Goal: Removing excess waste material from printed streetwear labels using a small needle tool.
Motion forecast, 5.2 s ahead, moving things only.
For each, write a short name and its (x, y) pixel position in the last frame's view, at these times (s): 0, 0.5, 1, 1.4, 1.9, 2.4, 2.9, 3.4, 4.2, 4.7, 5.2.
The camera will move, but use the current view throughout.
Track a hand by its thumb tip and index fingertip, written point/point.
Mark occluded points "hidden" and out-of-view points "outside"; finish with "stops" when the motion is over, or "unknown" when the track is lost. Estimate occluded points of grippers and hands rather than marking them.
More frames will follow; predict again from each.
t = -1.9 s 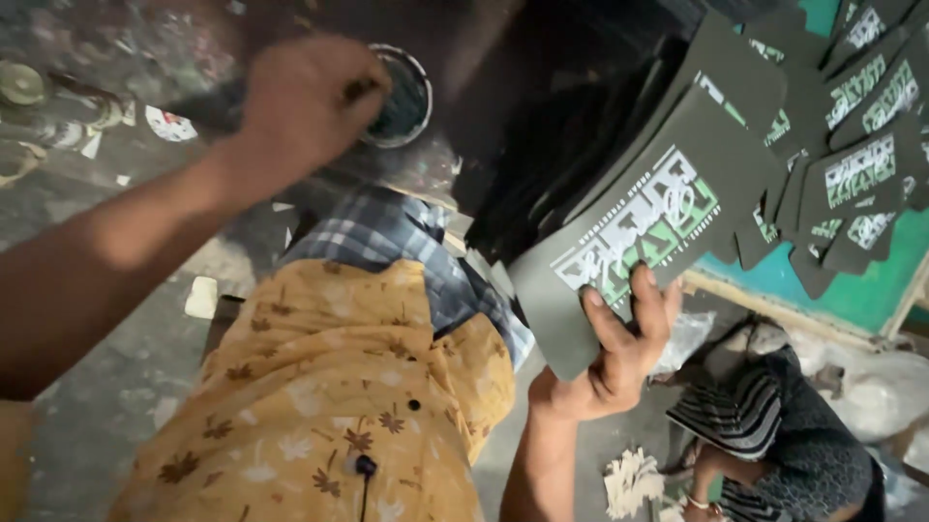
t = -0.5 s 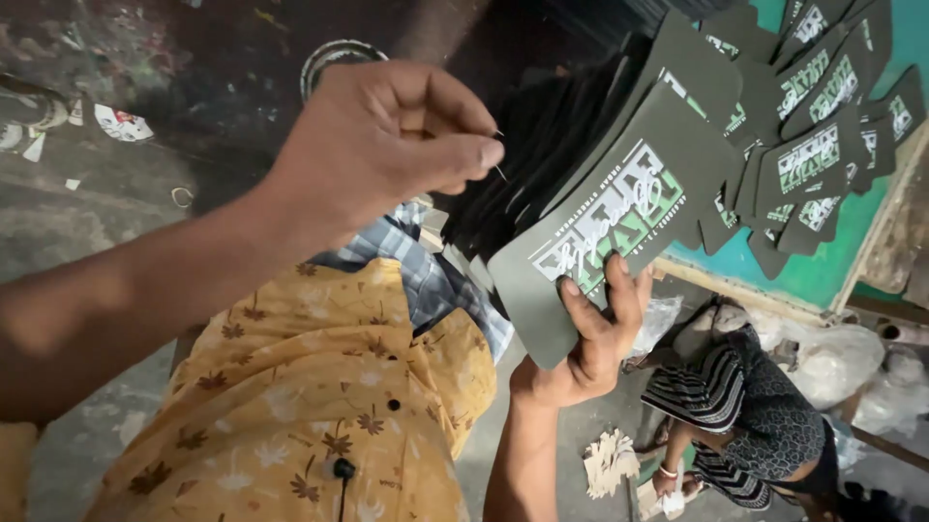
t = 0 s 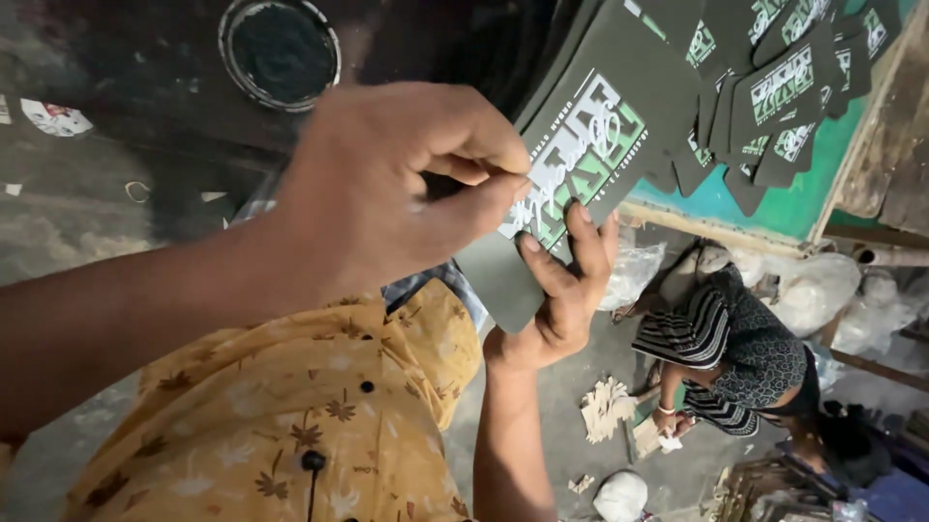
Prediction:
small metal needle: hidden hidden hidden hidden hidden (458, 154) (446, 170) (421, 144) hidden hidden (425, 141)
olive printed label: (636, 12) (636, 12) (636, 12) (636, 12) (636, 12) (636, 12) (599, 107) (708, 88) (754, 257) (885, 271) (558, 219)
left hand: (517, 182)/(509, 168) (525, 182)/(521, 174) (524, 178)/(517, 172) (523, 178)/(512, 172) (503, 167)/(494, 157) (442, 139)/(433, 124) (430, 156)/(423, 145) (402, 123)/(388, 113) (349, 86)/(344, 73) (338, 92)/(333, 81) (401, 113)/(401, 103)
right hand: (516, 269)/(522, 241) (511, 276)/(523, 244) (513, 274)/(519, 243) (512, 273)/(520, 245) (527, 281)/(528, 240) (845, 188)/(899, 162) (537, 239)/(585, 187) (719, 174)/(745, 138) (700, 407)/(779, 319) (775, 420)/(901, 349) (517, 330)/(517, 299)

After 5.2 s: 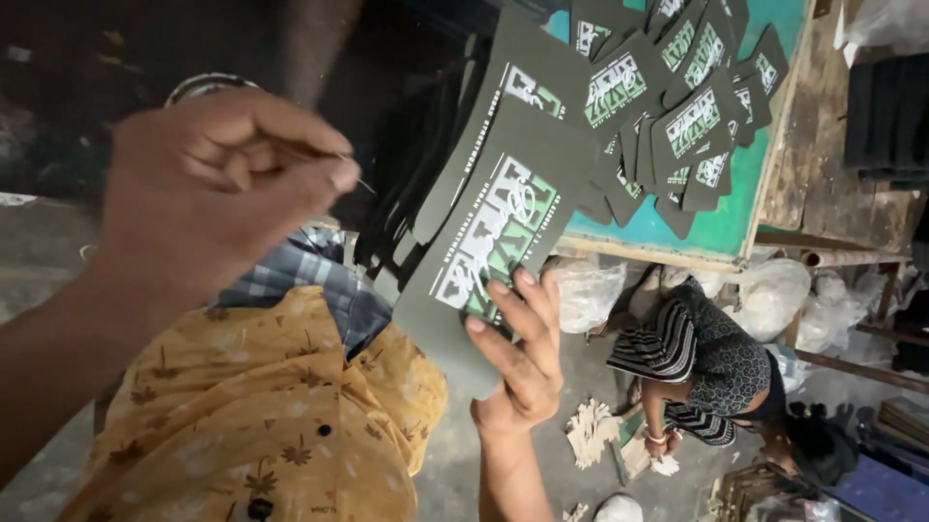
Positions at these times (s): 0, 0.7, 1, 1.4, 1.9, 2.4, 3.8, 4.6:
olive printed label: (496, 244) (512, 238) (510, 230) (510, 232) (510, 230) (510, 230) (511, 235) (529, 247)
left hand: (338, 162)/(337, 153) (518, 184)/(504, 172) (515, 180)/(499, 170) (516, 177)/(501, 172) (517, 176)/(500, 169) (514, 177)/(496, 170) (539, 173)/(523, 166) (573, 180)/(555, 179)
right hand: (473, 350)/(472, 321) (451, 329)/(465, 314) (451, 331)/(462, 310) (448, 331)/(462, 310) (449, 332)/(462, 310) (451, 332)/(463, 309) (454, 331)/(463, 310) (461, 328)/(467, 308)

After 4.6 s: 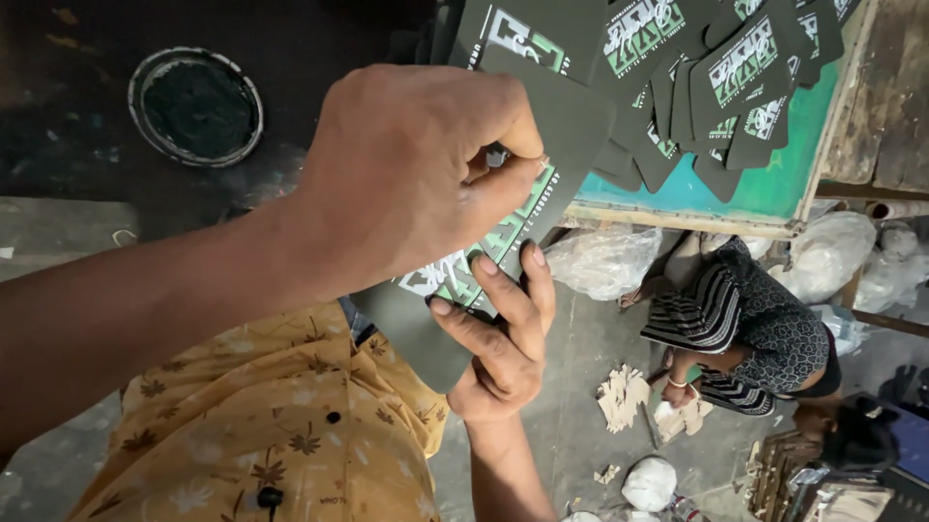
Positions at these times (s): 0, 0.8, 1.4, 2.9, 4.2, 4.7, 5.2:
olive printed label: (491, 241) (491, 240) (489, 240) (482, 213) (476, 209) (477, 221) (469, 217)
left hand: (535, 157)/(510, 159) (535, 157)/(513, 156) (529, 162)/(500, 159) (420, 205)/(397, 204) (407, 204)/(382, 212) (148, 109)/(137, 93) (180, 116)/(168, 101)

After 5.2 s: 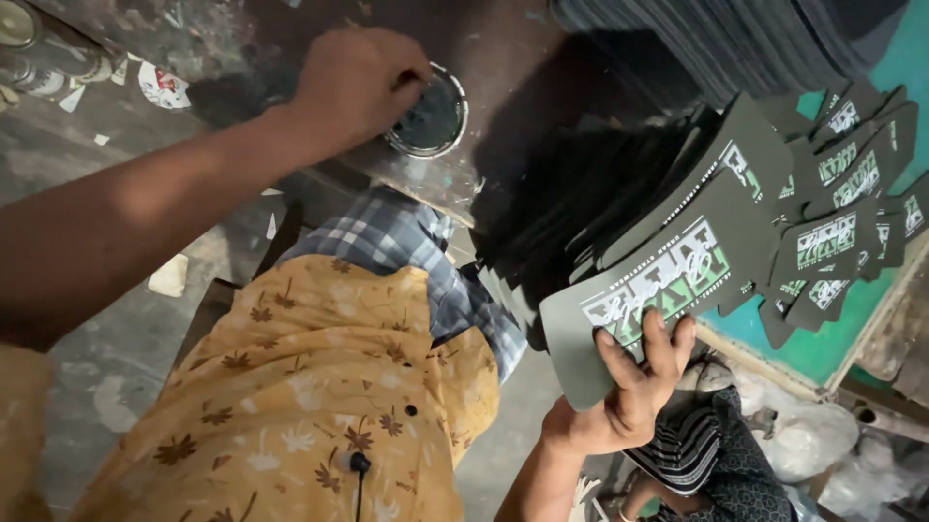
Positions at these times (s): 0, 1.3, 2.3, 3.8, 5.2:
olive printed label: (660, 283) (652, 278) (654, 273) (654, 275) (676, 263)
left hand: (421, 87)/(421, 72) (616, 215)/(610, 214) (679, 253)/(681, 253) (668, 263)/(669, 253) (652, 281)/(655, 278)
right hand: (591, 356)/(596, 334) (583, 346)/(593, 329) (579, 338)/(592, 325) (582, 341)/(592, 326) (600, 341)/(623, 305)

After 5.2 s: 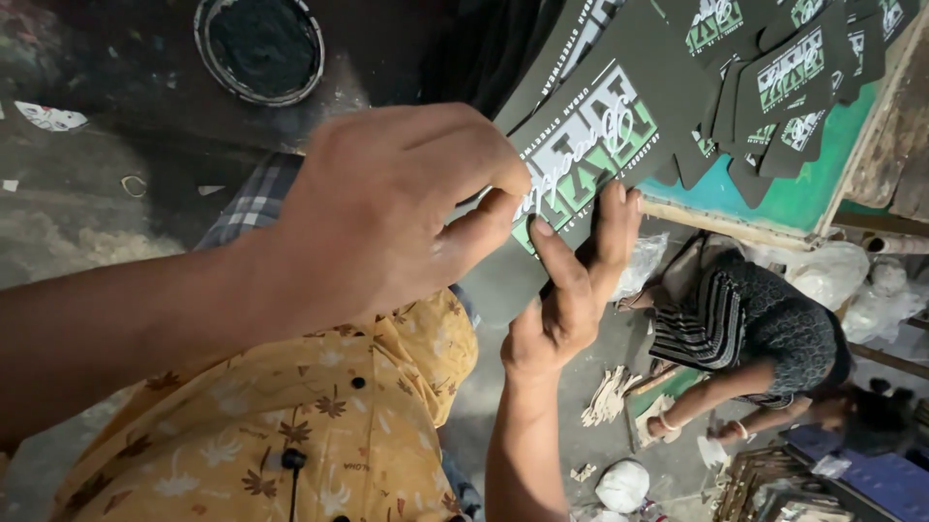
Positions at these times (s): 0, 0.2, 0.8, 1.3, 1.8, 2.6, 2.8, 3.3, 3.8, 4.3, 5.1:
olive printed label: (581, 160) (583, 161) (579, 159) (579, 157) (564, 170) (545, 165) (548, 164) (554, 150) (581, 154) stops
left hand: (514, 192)/(502, 188) (512, 193)/(504, 193) (506, 188)/(495, 193) (505, 197)/(484, 201) (301, 8)/(295, 8) (288, 85)/(279, 72) (286, 85)/(278, 75) (457, 160)/(438, 156) (512, 180)/(496, 183) (509, 185)/(493, 189) (506, 188)/(492, 192)

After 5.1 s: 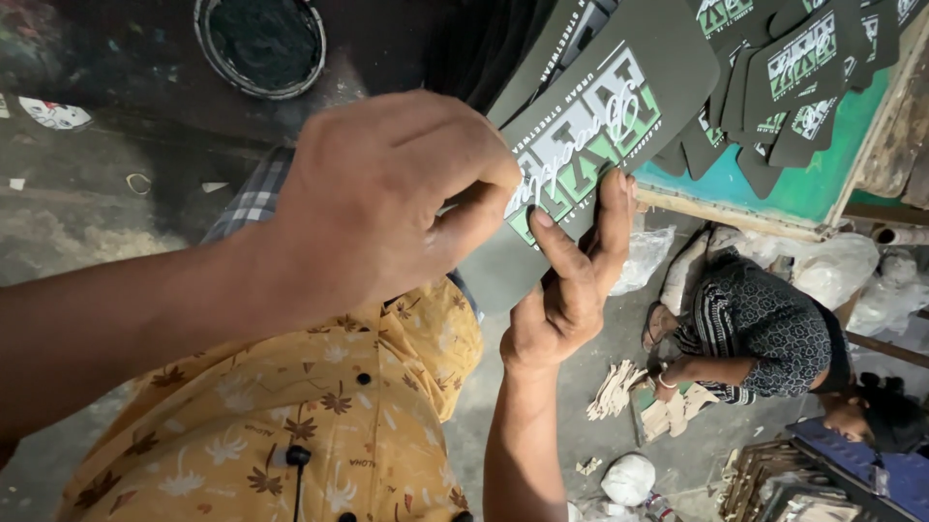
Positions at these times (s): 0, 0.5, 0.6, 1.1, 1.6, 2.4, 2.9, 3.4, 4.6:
small metal needle: hidden hidden hidden hidden hidden (456, 149) (403, 150) (401, 149) hidden
olive printed label: (581, 145) (578, 147) (579, 148) (580, 146) (582, 145) (702, 157) (784, 23) (742, 44) (742, 44)
olive printed label: (572, 35) (572, 35) (572, 35) (572, 35) (572, 35) (572, 35) (572, 35) (611, 82) (647, 102)
left hand: (505, 179)/(490, 183) (502, 164)/(484, 161) (491, 160)/(480, 164) (503, 158)/(485, 161) (499, 158)/(485, 164) (434, 140)/(418, 141) (379, 152)/(368, 139) (373, 150)/(366, 130) unknown
right hand: (529, 271)/(535, 218) (528, 272)/(532, 220) (528, 271)/(532, 219) (528, 270)/(532, 218) (528, 268)/(533, 218) (755, 248)/(739, 202) (773, 138)/(846, 86) (553, 238)/(589, 181) (575, 196)/(611, 150)

